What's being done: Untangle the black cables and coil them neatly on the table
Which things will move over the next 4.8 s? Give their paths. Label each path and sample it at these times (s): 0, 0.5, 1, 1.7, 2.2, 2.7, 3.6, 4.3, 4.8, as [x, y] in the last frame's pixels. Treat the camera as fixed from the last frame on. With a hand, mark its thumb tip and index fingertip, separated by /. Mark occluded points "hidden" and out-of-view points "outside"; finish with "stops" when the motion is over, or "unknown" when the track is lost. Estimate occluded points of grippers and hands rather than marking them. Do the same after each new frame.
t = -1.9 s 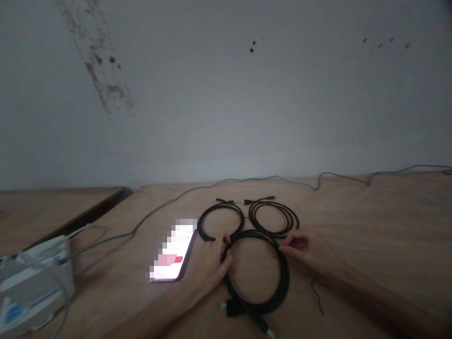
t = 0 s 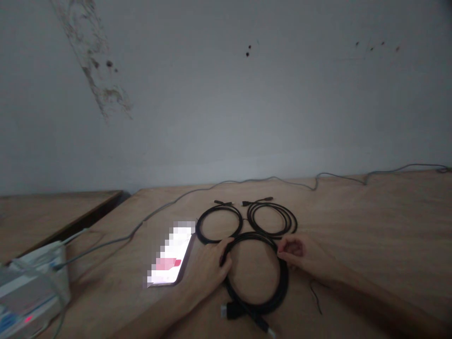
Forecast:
right hand: [275, 255]/[279, 256] [274, 256]/[283, 259] [278, 257]/[281, 257] [280, 256]/[279, 254] [289, 258]/[279, 257] [281, 252]/[274, 251] [293, 255]/[276, 249] [285, 247]/[281, 251] [284, 248]/[282, 252]

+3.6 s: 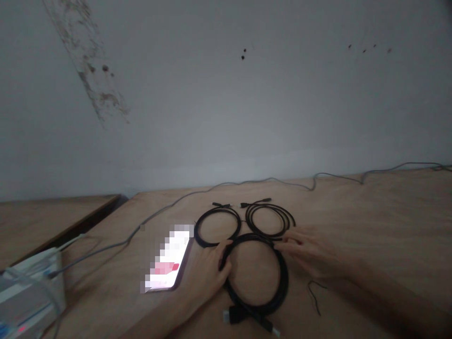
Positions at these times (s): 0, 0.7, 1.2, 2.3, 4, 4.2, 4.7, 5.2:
right hand: [291, 256]/[274, 250] [284, 249]/[279, 253] [282, 249]/[280, 253] [279, 253]/[289, 261] [284, 251]/[271, 242] [283, 251]/[277, 252] [282, 252]/[290, 269] [292, 258]/[275, 249]

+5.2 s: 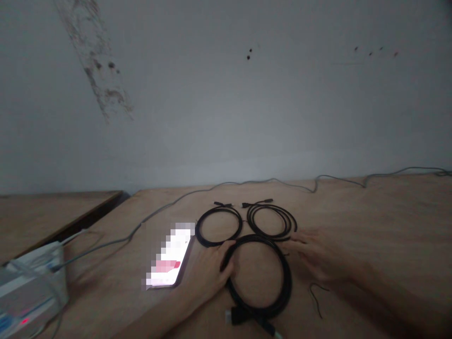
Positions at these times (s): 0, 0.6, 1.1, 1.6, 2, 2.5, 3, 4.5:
thick black coiled HDMI cable: [258, 277] [258, 277] [259, 277] [259, 277] [255, 277] [251, 277] [255, 278] [259, 290]
short black twist tie: [285, 253] [286, 254] hidden hidden hidden hidden hidden [276, 251]
left hand: [231, 258]/[238, 244] [231, 259]/[237, 244] [232, 260]/[239, 245] [231, 259]/[236, 244] [227, 255]/[233, 239] [224, 254]/[226, 235] [226, 259]/[235, 244] [232, 259]/[224, 264]

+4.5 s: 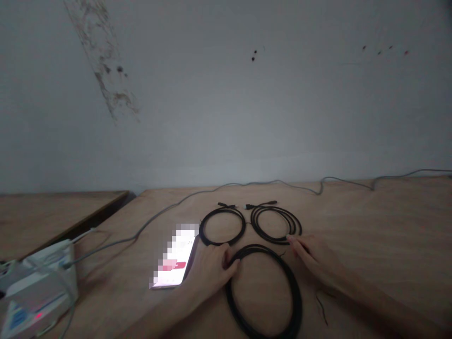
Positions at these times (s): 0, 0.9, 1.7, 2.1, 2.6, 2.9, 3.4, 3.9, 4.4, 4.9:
thick black coiled HDMI cable: [263, 294] [258, 275] [248, 261] [249, 263] [255, 268] [256, 269] [261, 259] [237, 235] [228, 236] [229, 238]
short black twist tie: [280, 255] [229, 302] hidden hidden [245, 295] [257, 295] [265, 272] hidden hidden hidden
left hand: [237, 262]/[228, 267] [227, 246]/[226, 251] [215, 249]/[229, 244] [215, 248]/[229, 247] [216, 280]/[233, 273] [223, 282]/[229, 281] [231, 271]/[239, 258] [231, 265]/[231, 262] [236, 259]/[239, 256] [239, 264]/[235, 266]
right hand: [288, 238]/[293, 258] [303, 232]/[306, 251] [295, 230]/[306, 252] [297, 227]/[307, 248] [300, 226]/[308, 246] [302, 226]/[308, 247] [301, 227]/[297, 232] [307, 222]/[304, 232] [300, 227]/[302, 242] [296, 228]/[299, 245]

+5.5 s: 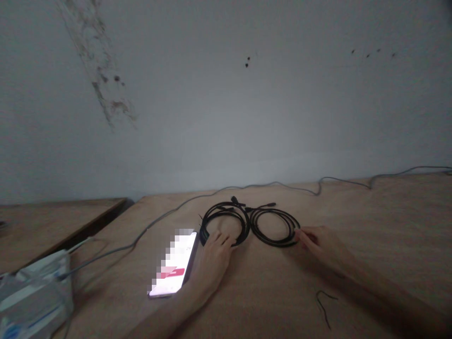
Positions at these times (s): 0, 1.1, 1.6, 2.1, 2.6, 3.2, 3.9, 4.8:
loosely coiled black cable: [275, 228] [281, 233] [282, 237] [282, 248] [280, 263] [282, 270] [287, 299] [273, 300]
left hand: [231, 244]/[236, 245] [236, 247]/[233, 243] [233, 247]/[237, 244] [229, 251]/[236, 241] [229, 248]/[238, 240] [237, 254]/[246, 250] [239, 252]/[239, 253] [250, 291]/[247, 287]
right hand: [295, 230]/[300, 247] [289, 253]/[284, 253] [291, 263]/[284, 254] [290, 281]/[283, 270] [289, 291]/[277, 287] [299, 251]/[286, 242] [285, 258]/[283, 257] unknown

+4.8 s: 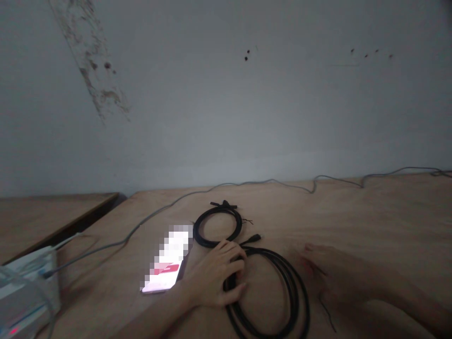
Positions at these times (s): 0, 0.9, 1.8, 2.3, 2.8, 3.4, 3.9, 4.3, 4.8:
left hand: [245, 287]/[242, 283] [244, 287]/[242, 284] [244, 287]/[241, 284] [237, 262]/[233, 268] [244, 271]/[245, 253] [241, 267]/[236, 256] [238, 266]/[241, 256] [244, 267]/[245, 255] outside/[247, 288]

